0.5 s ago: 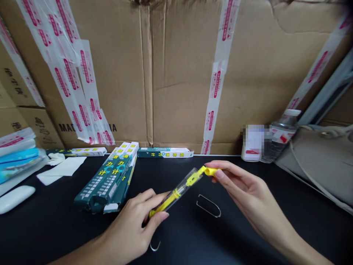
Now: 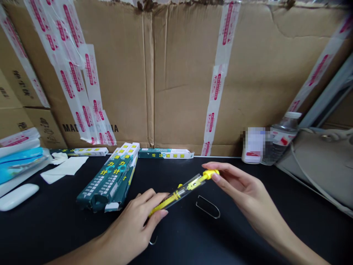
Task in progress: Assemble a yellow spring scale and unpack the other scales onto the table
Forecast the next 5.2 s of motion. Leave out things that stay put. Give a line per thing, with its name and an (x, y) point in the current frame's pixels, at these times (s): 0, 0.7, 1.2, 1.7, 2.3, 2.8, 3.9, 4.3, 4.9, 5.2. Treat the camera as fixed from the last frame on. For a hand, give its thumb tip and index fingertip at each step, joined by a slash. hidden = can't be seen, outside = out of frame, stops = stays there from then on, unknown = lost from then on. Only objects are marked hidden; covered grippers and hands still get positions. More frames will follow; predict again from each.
clear and yellow spring scale body with hook: (173, 198) (174, 197) (175, 197) (168, 196) (165, 200) (163, 204) (163, 205) (163, 205) (161, 199) (159, 197)
yellow flanged end cap: (210, 174) (209, 175) (207, 177) (198, 182) (194, 188) (191, 193) (188, 195) (189, 190) (186, 187) (182, 184)
small yellow adjusting nut: (180, 185) (180, 185) (180, 185) (180, 185) (180, 185) (180, 185) (180, 185) (180, 185) (186, 185) (189, 185)
left hand: (166, 208)/(174, 200) (164, 206)/(172, 198) (164, 208)/(173, 199) (163, 203)/(162, 198) (165, 198)/(166, 199) (166, 202)/(164, 204) (167, 202)/(170, 200) (168, 208)/(173, 194) (167, 200)/(167, 194) (165, 197)/(165, 192)
right hand: (212, 173)/(205, 167) (211, 177)/(206, 165) (209, 179)/(206, 169) (200, 182)/(192, 174) (196, 189)/(189, 181) (192, 193)/(188, 188) (191, 199)/(190, 186) (193, 193)/(192, 185) (198, 188)/(191, 175) (187, 194)/(180, 187)

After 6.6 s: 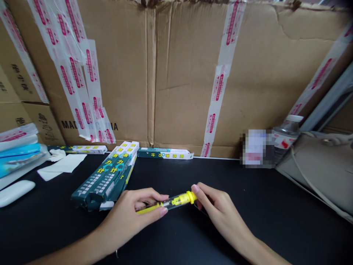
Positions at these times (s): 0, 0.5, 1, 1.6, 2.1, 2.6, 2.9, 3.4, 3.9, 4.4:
clear and yellow spring scale body with hook: (160, 205) (159, 202) (157, 205) (158, 203) (160, 204) (162, 207) (161, 212) (174, 227) stops
yellow flanged end cap: (187, 197) (185, 192) (183, 195) (184, 193) (185, 191) (185, 190) (185, 192) (187, 192) stops
small yellow adjusting nut: (194, 195) (191, 189) (192, 192) (192, 191) (192, 187) (192, 185) (192, 186) (190, 184) stops
left hand: (168, 209)/(167, 203) (166, 205)/(167, 198) (166, 208)/(167, 201) (166, 209)/(167, 199) (165, 208)/(170, 196) (160, 213)/(169, 193) (154, 234)/(166, 197) outside/(188, 230) outside/(189, 237) outside/(186, 249)
right hand: (191, 185)/(199, 208) (191, 190)/(185, 183) (189, 197)/(185, 186) (189, 197)/(184, 184) (191, 193)/(186, 179) (192, 191)/(187, 178) (193, 193)/(187, 178) (194, 189)/(186, 180) (194, 187)/(184, 178) (192, 188)/(182, 182)

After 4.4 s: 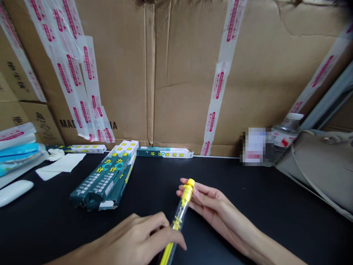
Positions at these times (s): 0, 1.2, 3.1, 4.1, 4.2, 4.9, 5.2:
left hand: outside/(185, 248) (165, 264)/(184, 250) unknown
right hand: (192, 187)/(181, 180) (193, 188)/(188, 186) (192, 190)/(184, 181) (193, 189)/(184, 181) (193, 190)/(184, 181) (191, 192)/(188, 191) (192, 192)/(187, 185)

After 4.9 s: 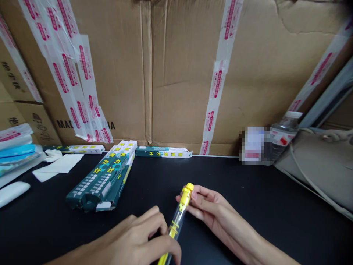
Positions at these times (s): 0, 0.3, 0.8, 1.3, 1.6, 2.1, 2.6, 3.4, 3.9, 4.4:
left hand: outside/(178, 264) outside/(177, 264) outside/(184, 257) outside/(184, 259) outside/(185, 258) outside/(181, 257) outside/(179, 259) outside/(179, 260) outside/(178, 263) outside
right hand: (189, 192)/(186, 191) (190, 192)/(185, 185) (189, 193)/(192, 199) (189, 193)/(181, 181) (189, 193)/(181, 182) (189, 192)/(180, 185) (189, 193)/(181, 192) (189, 194)/(180, 193) (189, 195)/(181, 186) (189, 193)/(181, 182)

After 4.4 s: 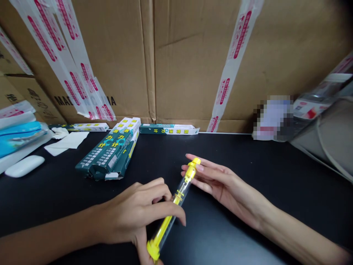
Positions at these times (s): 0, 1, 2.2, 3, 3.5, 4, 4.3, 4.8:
left hand: outside/(181, 224) (165, 261)/(181, 222) (164, 252)/(178, 227) outside/(177, 228) outside/(176, 229) outside/(178, 228) outside/(177, 229) outside/(179, 229)
right hand: (194, 165)/(186, 156) (196, 166)/(186, 162) (195, 167)/(187, 167) (194, 168)/(186, 158) (194, 168)/(189, 168) (193, 167)/(187, 162) (194, 168)/(189, 168) (194, 169)/(187, 162)

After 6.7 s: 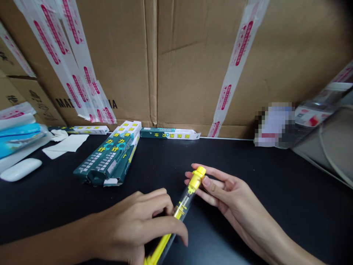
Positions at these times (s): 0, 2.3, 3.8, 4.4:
clear and yellow spring scale body with hook: (178, 213) (178, 211) (174, 180) (170, 182)
yellow flanged end cap: (196, 179) (198, 176) (204, 166) (204, 168)
small yellow adjusting nut: (201, 172) (203, 169) (212, 162) (213, 166)
left hand: outside/(181, 242) outside/(185, 236) (155, 198)/(183, 190) (166, 189)/(177, 175)

